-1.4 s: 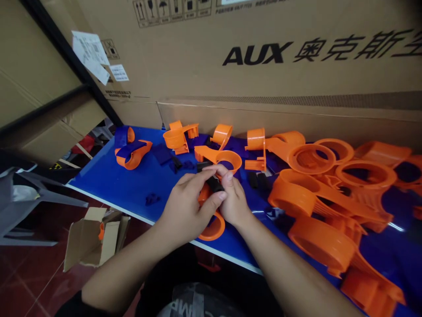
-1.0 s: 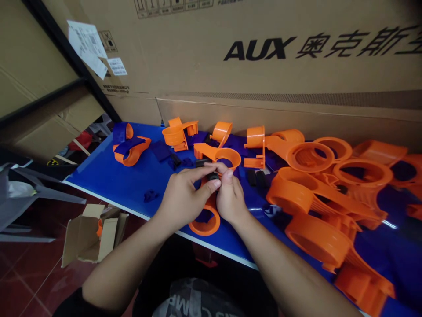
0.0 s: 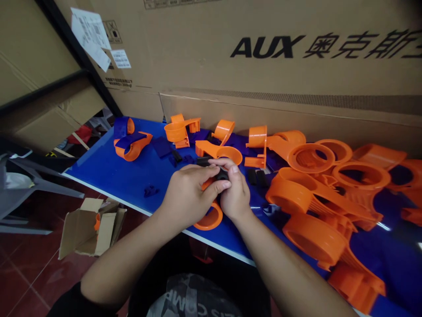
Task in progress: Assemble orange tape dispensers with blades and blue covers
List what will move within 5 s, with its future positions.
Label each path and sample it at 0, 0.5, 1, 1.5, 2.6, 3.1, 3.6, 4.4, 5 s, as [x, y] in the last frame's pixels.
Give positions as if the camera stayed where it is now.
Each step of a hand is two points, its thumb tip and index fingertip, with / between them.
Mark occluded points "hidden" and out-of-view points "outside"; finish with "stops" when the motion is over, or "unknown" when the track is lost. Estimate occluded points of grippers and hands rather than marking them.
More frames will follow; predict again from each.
small black roller: [221, 175] [221, 172] [222, 172] [224, 171] [226, 171] [224, 170] [225, 171] stops
left hand: [226, 180]/[224, 171] [226, 177]/[223, 169] [227, 176]/[226, 168] [225, 177]/[226, 170] [226, 177]/[226, 171] [224, 173]/[227, 167] [224, 175]/[228, 171] [223, 174]/[232, 166] [219, 172]/[233, 167]

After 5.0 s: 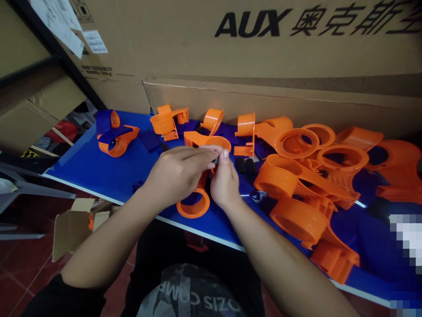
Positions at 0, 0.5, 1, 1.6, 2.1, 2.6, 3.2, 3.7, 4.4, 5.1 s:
orange tape dispenser body: [197, 193] [197, 193] [195, 194] [198, 187] [194, 186] [193, 186] [194, 173] [194, 163] [195, 169] [188, 195]
small black roller: [215, 160] [213, 161] [211, 162] [206, 155] [203, 156] [204, 155] [205, 153] [206, 152] [204, 152] hidden
small blue plastic clip: [137, 186] [137, 186] [137, 186] [137, 186] [139, 183] [159, 164] [189, 169] [201, 172] [208, 161] [203, 158]
left hand: [206, 162]/[219, 156] [205, 162]/[218, 159] [203, 160]/[211, 159] [193, 164]/[191, 139] [145, 185]/[141, 175] [165, 165]/[166, 164] [196, 172]/[202, 161] [195, 175]/[198, 176] [204, 164]/[202, 158] [205, 164]/[198, 161]
right hand: [225, 147]/[199, 148] [225, 147]/[198, 149] [221, 150]/[198, 151] [212, 148]/[199, 149] [212, 146]/[199, 150] [217, 144]/[199, 151] unknown

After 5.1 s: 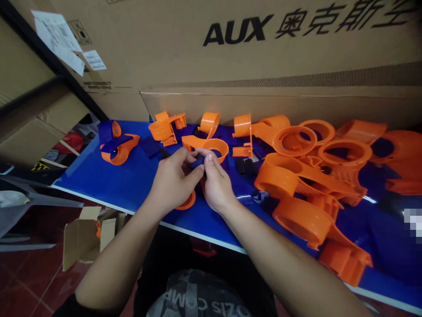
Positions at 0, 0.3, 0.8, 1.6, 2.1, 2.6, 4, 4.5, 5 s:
orange tape dispenser body: [187, 199] [189, 191] [192, 179] [199, 188] [186, 178] [179, 177] [177, 154] [174, 153] [179, 151]
small blue plastic clip: [198, 162] [198, 162] [207, 157] [211, 162] [200, 159] [201, 161] hidden hidden hidden
curved blue cover: hidden hidden [146, 150] [135, 168] [141, 173] [141, 154] [146, 167] [153, 164] [153, 158]
left hand: [202, 168]/[194, 166] [203, 166]/[197, 162] [155, 166]/[150, 159] [140, 173]/[141, 157] [162, 193]/[159, 174] [173, 187]/[156, 160] [153, 180]/[155, 162] [152, 160]/[162, 158] [148, 155]/[164, 151]

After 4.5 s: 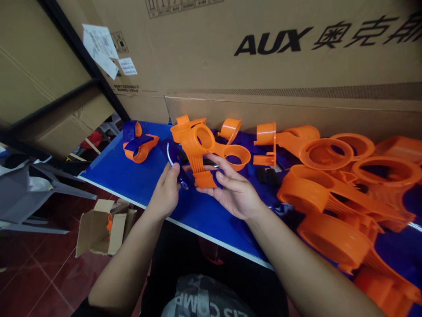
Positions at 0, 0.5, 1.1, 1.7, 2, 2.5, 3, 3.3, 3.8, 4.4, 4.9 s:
orange tape dispenser body: [198, 156] [204, 154] [202, 154] [201, 152] [201, 151] [205, 151] [207, 149] [204, 150] stops
curved blue cover: [175, 165] [178, 159] [175, 154] [179, 151] [183, 151] [187, 150] stops
left hand: [176, 161]/[184, 160] [175, 156]/[188, 153] [178, 153]/[184, 150] [188, 152]/[186, 146] [192, 153]/[186, 146] [200, 155]/[190, 145] [200, 151]/[192, 146] [199, 150]/[193, 150] [199, 151]/[194, 152] [196, 151]/[194, 155] [194, 151]/[191, 156]
right hand: [214, 172]/[209, 154] [220, 165]/[208, 152] [220, 166]/[209, 152] [216, 169]/[211, 154] [213, 170]/[209, 156] [208, 174]/[203, 160] [208, 174]/[202, 162] [207, 175]/[199, 164] [207, 176]/[197, 165] [207, 177]/[196, 167] [205, 178]/[195, 170]

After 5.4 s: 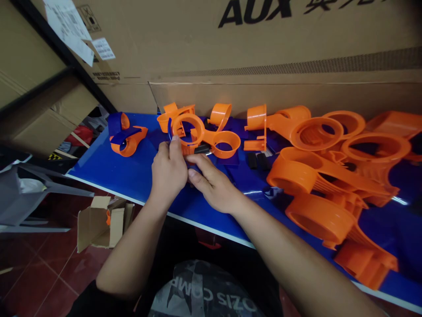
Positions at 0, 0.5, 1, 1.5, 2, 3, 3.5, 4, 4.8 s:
orange tape dispenser body: [188, 139] [191, 136] [191, 137] [192, 135] [193, 136] [205, 144] [198, 160] [102, 162] [99, 145]
curved blue cover: [171, 133] [174, 131] [175, 130] [170, 128] [176, 129] [185, 149] [174, 158] [90, 172] [98, 136]
left hand: [178, 141]/[182, 147] [178, 135]/[180, 147] [179, 137]/[184, 147] [176, 135]/[184, 144] [179, 136]/[185, 146] [194, 170]/[173, 146] [184, 176]/[176, 160] [108, 174]/[94, 166] [96, 158]/[75, 152]
right hand: [187, 170]/[180, 159] [191, 164]/[181, 156] [191, 166]/[180, 157] [191, 166]/[181, 156] [191, 165]/[181, 155] [197, 179]/[197, 148] unknown

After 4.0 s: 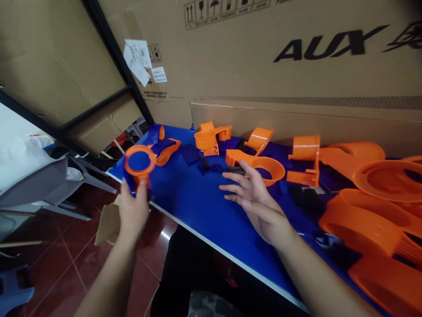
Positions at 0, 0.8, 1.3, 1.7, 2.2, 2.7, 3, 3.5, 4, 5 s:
orange tape dispenser body: [140, 167] [139, 152] stops
curved blue cover: [131, 176] [140, 144] stops
orange tape dispenser body: [396, 295] [396, 295] [396, 295] [396, 295] outside [394, 294] [348, 283] [338, 280] [321, 265] [244, 179]
small metal blade: hidden hidden hidden hidden hidden hidden hidden [271, 218] [246, 250] [260, 188]
left hand: [145, 180]/[133, 170] [137, 164]/[121, 156] [282, 304]/[288, 269] [251, 273]/[252, 237] [245, 260]/[239, 217] [261, 256]/[265, 233] [272, 239]/[274, 220] [272, 237]/[269, 220] [238, 267]/[235, 259] [247, 190]/[252, 183]
right hand: [239, 195]/[240, 162] [255, 187]/[252, 164] [260, 190]/[253, 164] [224, 214]/[209, 192] outside outside [345, 296]/[372, 275] [350, 299]/[372, 259] [337, 285]/[346, 248] [258, 192]/[263, 169]

